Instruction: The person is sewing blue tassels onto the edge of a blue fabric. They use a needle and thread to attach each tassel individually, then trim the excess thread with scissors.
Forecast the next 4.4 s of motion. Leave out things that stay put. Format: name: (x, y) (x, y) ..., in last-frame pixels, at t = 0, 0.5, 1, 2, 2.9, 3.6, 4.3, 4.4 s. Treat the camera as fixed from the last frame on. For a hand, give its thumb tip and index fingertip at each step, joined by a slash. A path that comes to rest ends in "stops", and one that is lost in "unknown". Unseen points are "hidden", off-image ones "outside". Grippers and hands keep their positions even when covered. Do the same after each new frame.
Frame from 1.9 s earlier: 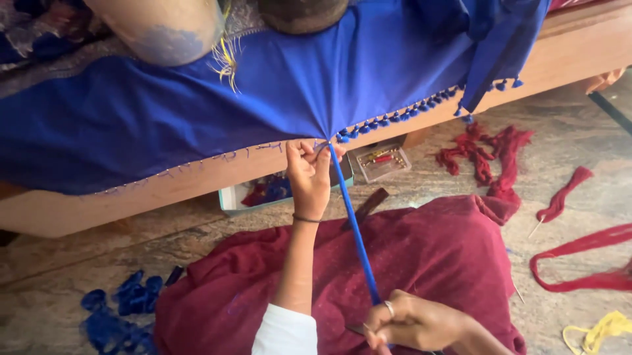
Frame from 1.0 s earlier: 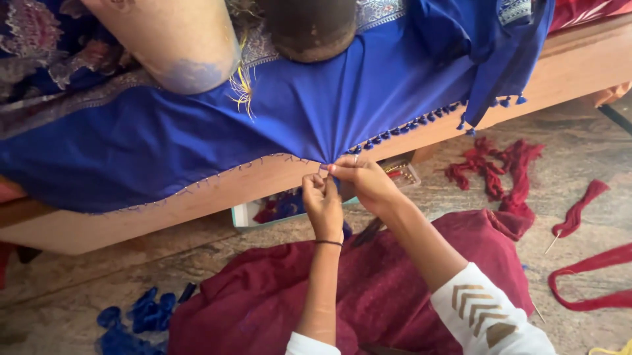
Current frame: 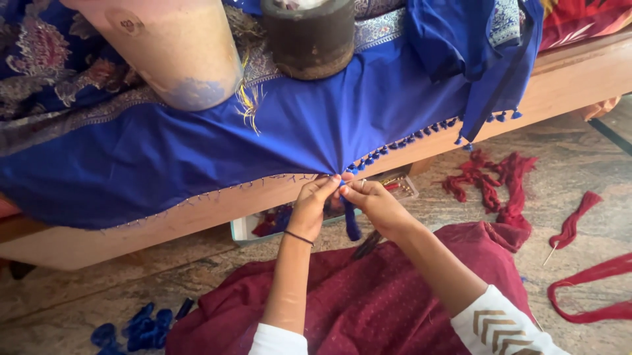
blue tassel thread bundle: (351, 212) (362, 211) (366, 204) (337, 213) (347, 208) (335, 211) (320, 208) (320, 210)
dark brown comb: (368, 244) (368, 244) (368, 244) (368, 244) (368, 244) (368, 244) (367, 230) (366, 234)
left hand: (335, 179)/(348, 179) (333, 173)/(346, 176) (333, 178)/(338, 177) (330, 187)/(337, 182) (334, 176)/(343, 175) (321, 177)/(333, 178) (315, 187)/(324, 188) (315, 188)/(325, 188)
right hand: (344, 188)/(336, 196) (373, 184)/(352, 206) (374, 195)/(363, 212) (331, 176)/(327, 184) (368, 184)/(361, 178) (418, 240)/(406, 238) (362, 243)/(358, 238) (363, 244)/(358, 239)

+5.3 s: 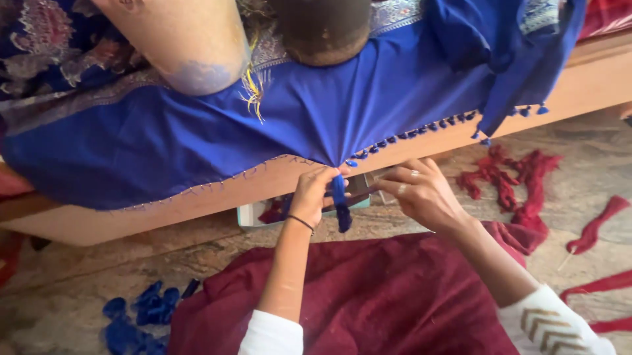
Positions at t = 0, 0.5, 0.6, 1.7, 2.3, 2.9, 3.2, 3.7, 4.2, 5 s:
blue tassel thread bundle: (341, 203) (348, 214) (349, 214) (348, 212) (347, 210) (349, 216) (347, 207) (357, 215) (354, 205) (353, 210)
dark brown comb: (370, 190) (385, 179) (381, 169) (401, 195) hidden hidden hidden hidden hidden hidden
left hand: (335, 170)/(345, 172) (333, 171)/(344, 172) (334, 172)/(345, 174) (338, 177)/(347, 178) (345, 187)/(353, 188) (334, 183)/(344, 175) (346, 185)/(347, 182) (343, 179)/(353, 173) (351, 185)/(349, 181) (347, 176)/(354, 179)
right hand: (395, 189)/(381, 177) (383, 198)/(363, 185) (381, 192)/(362, 176) (372, 189)/(363, 189) (394, 247)/(392, 240) (341, 190)/(339, 188) (348, 184)/(340, 177) (347, 186)/(339, 184) (345, 174)/(339, 177) (348, 190)/(342, 188)

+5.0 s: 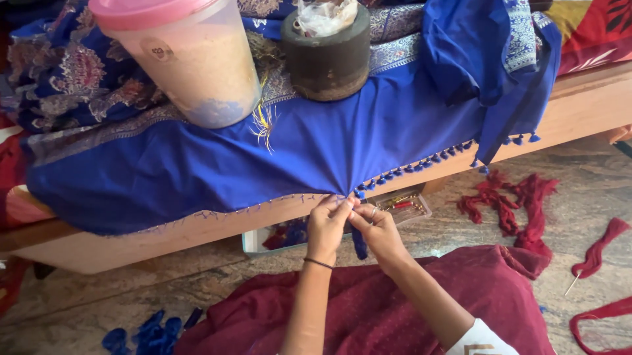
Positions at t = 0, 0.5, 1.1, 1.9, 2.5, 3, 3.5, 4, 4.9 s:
blue tassel thread bundle: (357, 235) (362, 234) (359, 233) (356, 222) (359, 237) (359, 234) (359, 244) (359, 244) (356, 251)
gold thread strand: hidden hidden hidden hidden hidden hidden (287, 135) (304, 142) (312, 163)
left hand: (350, 202)/(357, 204) (353, 211)/(350, 205) (349, 201)/(360, 199) (346, 208)/(345, 197) (351, 205)/(358, 207) (355, 208)/(359, 211) (356, 211)/(353, 208) (355, 210)/(354, 202) (358, 210)/(359, 203)
right hand: (351, 214)/(346, 213) (348, 200)/(342, 204) (354, 212)/(346, 213) (349, 208)/(340, 208) (359, 220)/(354, 209) (342, 164)/(338, 157) (293, 146)/(291, 138) (311, 148)/(310, 140) (325, 176)/(325, 172)

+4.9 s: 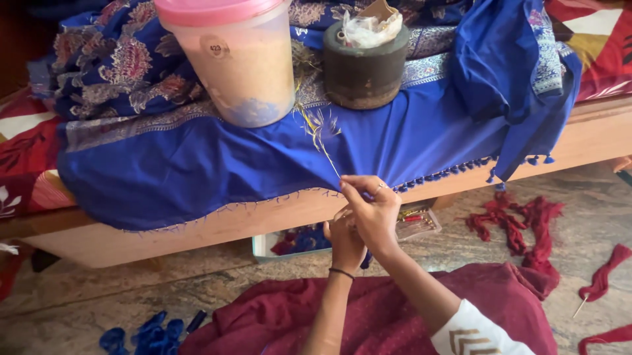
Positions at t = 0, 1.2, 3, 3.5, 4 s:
blue tassel thread bundle: (366, 258) (371, 243) (368, 241) (362, 249) (366, 244)
gold thread strand: (334, 168) (371, 179) hidden outside hidden
right hand: (346, 181)/(346, 177) (376, 176)/(373, 167) unknown

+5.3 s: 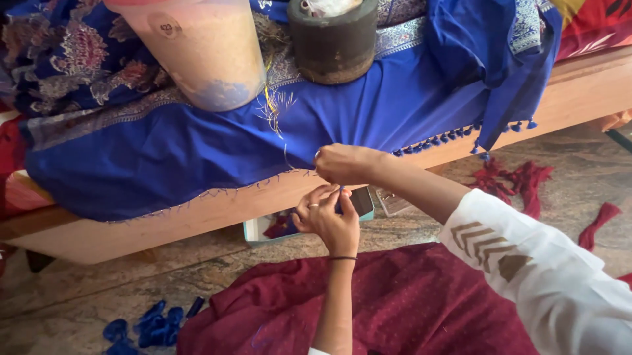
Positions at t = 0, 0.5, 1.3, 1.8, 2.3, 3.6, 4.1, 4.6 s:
blue tassel thread bundle: (341, 202) (352, 227) (338, 204) (352, 221) (338, 204) (353, 220) (352, 215) (356, 221)
gold thread strand: (331, 179) (344, 187) (337, 178) (349, 186) (328, 180) (348, 179) (349, 180) (353, 174)
left hand: (346, 192)/(348, 193) (345, 194)/(352, 196) (342, 190)/(344, 190) (340, 191)/(345, 191) (342, 189)/(340, 188) (350, 187)/(351, 189) (348, 186)/(345, 186) (353, 189)/(352, 176)
right hand: (332, 180)/(335, 176) (354, 195)/(348, 188) (344, 187)/(339, 185) (361, 190)/(355, 185) (330, 182)/(330, 178) (357, 178)/(354, 181) stops

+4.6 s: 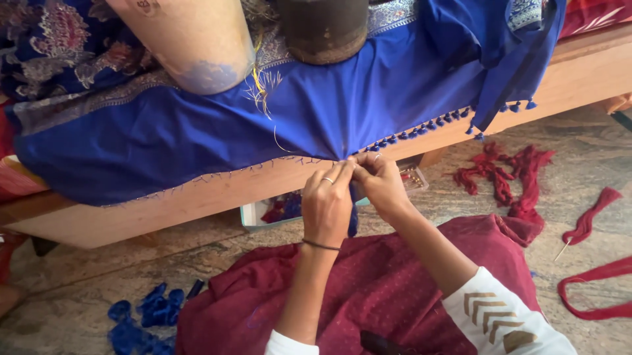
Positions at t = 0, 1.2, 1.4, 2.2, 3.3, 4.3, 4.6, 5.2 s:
blue tassel thread bundle: (353, 209) (357, 197) (358, 198) (356, 200) (362, 196) (355, 197) (355, 201) (361, 196)
left hand: (350, 177)/(349, 163) (345, 169)/(343, 169) (343, 169)/(341, 172) (337, 168)/(344, 168) (344, 162)/(342, 162) (339, 164)/(337, 163) (341, 163)/(340, 163) (334, 149)/(350, 166)
right hand: (353, 165)/(349, 166) (355, 172)/(354, 166) (353, 172)/(352, 163) (350, 172)/(350, 166) (354, 159)/(355, 151) (354, 162)/(351, 155) (354, 165)/(352, 164) (366, 150)/(365, 149)

